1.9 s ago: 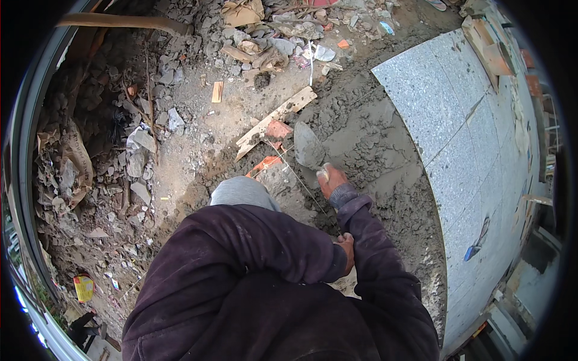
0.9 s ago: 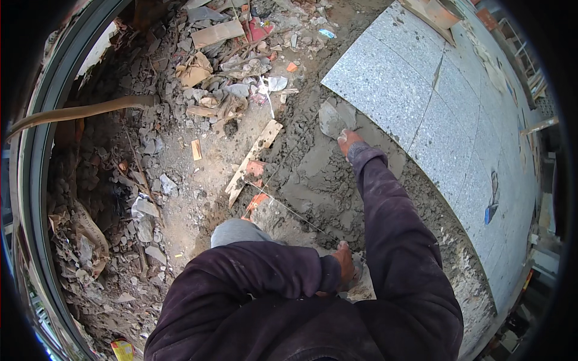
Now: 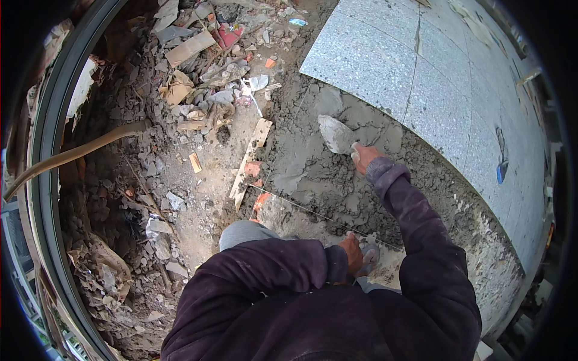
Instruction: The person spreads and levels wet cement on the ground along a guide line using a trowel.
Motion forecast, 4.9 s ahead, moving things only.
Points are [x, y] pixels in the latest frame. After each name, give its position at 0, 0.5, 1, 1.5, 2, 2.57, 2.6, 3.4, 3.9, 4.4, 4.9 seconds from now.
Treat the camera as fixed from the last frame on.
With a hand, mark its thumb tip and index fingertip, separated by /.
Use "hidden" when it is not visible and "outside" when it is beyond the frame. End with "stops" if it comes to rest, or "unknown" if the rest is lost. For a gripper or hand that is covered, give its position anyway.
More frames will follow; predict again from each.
metal trowel with wooden handle: [337, 135] [368, 120] [360, 144] [442, 213] [419, 252] [403, 215] [404, 215] [379, 198] [306, 188] [326, 205] [370, 222]
left hand: [354, 261]/[350, 254] [340, 238]/[337, 237] [344, 252]/[343, 249] [332, 236]/[335, 229] [337, 232]/[340, 225] [333, 255]/[334, 246] [335, 256]/[336, 248] [320, 208]/[323, 216] [303, 206]/[309, 214] [304, 202]/[308, 205] [316, 209]/[320, 216]
right hand: [355, 156]/[356, 149] [382, 132]/[387, 135] [349, 161]/[350, 158] [428, 231]/[434, 233] [403, 258]/[408, 262] [397, 224]/[400, 226] [398, 223]/[400, 225] [391, 225]/[393, 221] [325, 199]/[331, 197] [345, 214]/[352, 212] [386, 238]/[392, 234]

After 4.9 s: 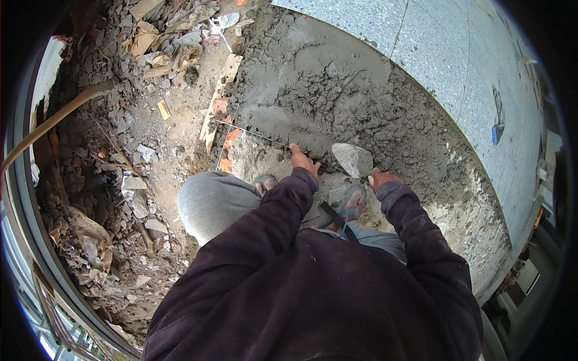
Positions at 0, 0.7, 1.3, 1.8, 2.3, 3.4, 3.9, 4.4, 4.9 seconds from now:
metal trowel with wooden handle: [353, 161] [313, 145] [338, 135] [373, 127] [392, 133] [328, 95] [336, 71] [347, 129] [309, 66]
left hand: [290, 146]/[297, 154] [293, 147]/[294, 149] [303, 153]/[299, 147] [300, 146]/[295, 147] [244, 110]/[247, 96] [311, 154]/[304, 141] [300, 166]/[308, 155] [313, 173]/[314, 164] [303, 149]/[309, 140]
right hand: [371, 178]/[378, 175] [336, 163]/[342, 158] [356, 158]/[365, 156] [380, 149]/[385, 148] [375, 157]/[386, 152] [351, 121]/[357, 116] [344, 95]/[350, 95] [350, 155]/[355, 151] [294, 78]/[302, 77]

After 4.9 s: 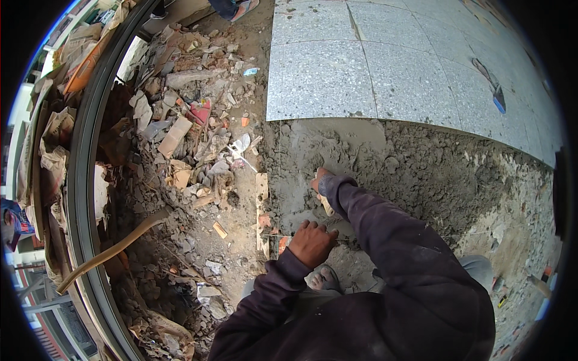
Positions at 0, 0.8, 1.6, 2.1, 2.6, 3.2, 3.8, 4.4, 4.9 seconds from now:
metal trowel with wooden handle: [319, 162] [309, 181] [405, 196] [345, 167] [378, 216] [439, 189] [368, 191] [313, 156] [308, 135]
left hand: [332, 242]/[335, 233] [356, 241]/[354, 239] [357, 274]/[356, 272] [358, 268]/[359, 266] [362, 275]/[366, 269] [355, 263]/[357, 257] [377, 259]/[374, 258] [377, 253]/[375, 250] [376, 257]/[374, 251]
right hand: [312, 179]/[318, 174] [331, 197]/[331, 185] [424, 216]/[424, 209] [376, 171]/[373, 166] [405, 225]/[402, 219] [434, 214]/[438, 211] [375, 211]/[380, 197] [319, 171]/[322, 167] [330, 132]/[335, 130]

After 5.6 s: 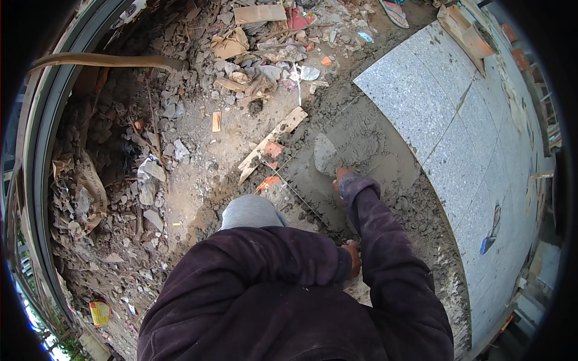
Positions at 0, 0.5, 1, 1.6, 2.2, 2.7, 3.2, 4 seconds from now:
metal trowel with wooden handle: [326, 155] [373, 213] [417, 286] [390, 261] [394, 215] [390, 212] [424, 243] [413, 263]
left hand: [344, 268]/[344, 262] [327, 256]/[331, 253] [278, 178]/[282, 166] [284, 191]/[283, 176] [315, 203]/[313, 185] [317, 169]/[317, 160] [263, 160]/[266, 152] [232, 153]/[231, 147]
right hand: [337, 182]/[341, 175] [385, 236]/[386, 231] [403, 298]/[406, 298] [393, 273]/[398, 267] [404, 248]/[408, 238] [397, 233]/[401, 234] [422, 259]/[427, 258] [430, 255]/[434, 254]

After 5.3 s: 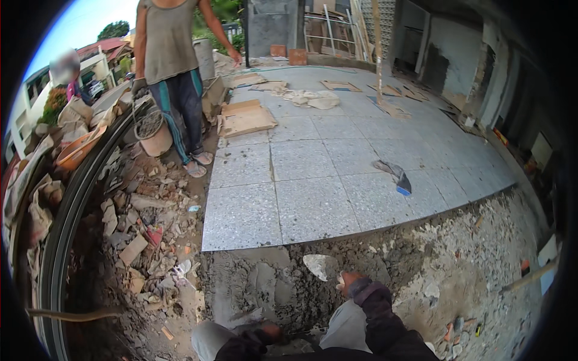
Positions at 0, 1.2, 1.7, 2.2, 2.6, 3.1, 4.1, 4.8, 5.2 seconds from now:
metal trowel with wooden handle: [322, 268] [362, 270] [416, 263] [396, 283] [384, 287] [344, 291] [225, 309] [233, 320] [230, 293]
left hand: [284, 342]/[281, 340] outside outside [295, 357]/[291, 352] [289, 347]/[293, 345] [301, 352]/[298, 352] outside/[274, 354] outside/[292, 360] [287, 358]/[285, 356]
right hand: [338, 287]/[343, 277] [369, 294]/[375, 286] [409, 280]/[416, 277] [394, 287]/[396, 286] [384, 292]/[387, 285] [349, 297]/[349, 288] [248, 303]/[239, 302] [252, 320]/[252, 315] [244, 296]/[248, 294]

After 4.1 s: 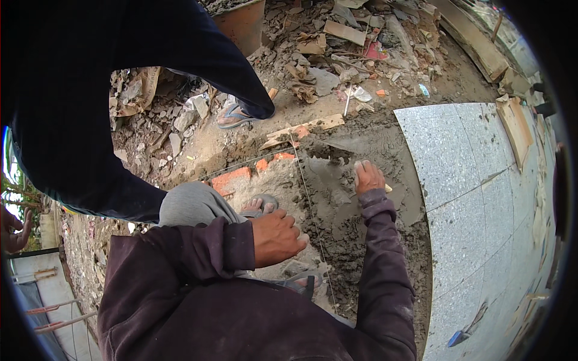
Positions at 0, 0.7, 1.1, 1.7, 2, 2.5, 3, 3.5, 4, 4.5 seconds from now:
metal trowel with wooden handle: [341, 153] [326, 164] [360, 153] [312, 170] [331, 207] [351, 165] [392, 159] [401, 188] [397, 170] [404, 191]
left hand: [289, 248]/[303, 237] [284, 246]/[285, 244] [291, 241]/[292, 237] [282, 248]/[287, 245] [287, 245]/[289, 240] [289, 250]/[288, 248] [296, 234]/[299, 236] [302, 229]/[303, 234] [301, 228]/[301, 229] [305, 229]/[308, 235]
right hand: [357, 179]/[357, 168] [335, 188]/[339, 186] [362, 171]/[363, 175] [323, 186]/[325, 185] [339, 230]/[343, 228] [356, 189]/[355, 187] [392, 172]/[394, 178] [399, 204]/[401, 206] [393, 183]/[395, 186] [401, 203]/[401, 210]

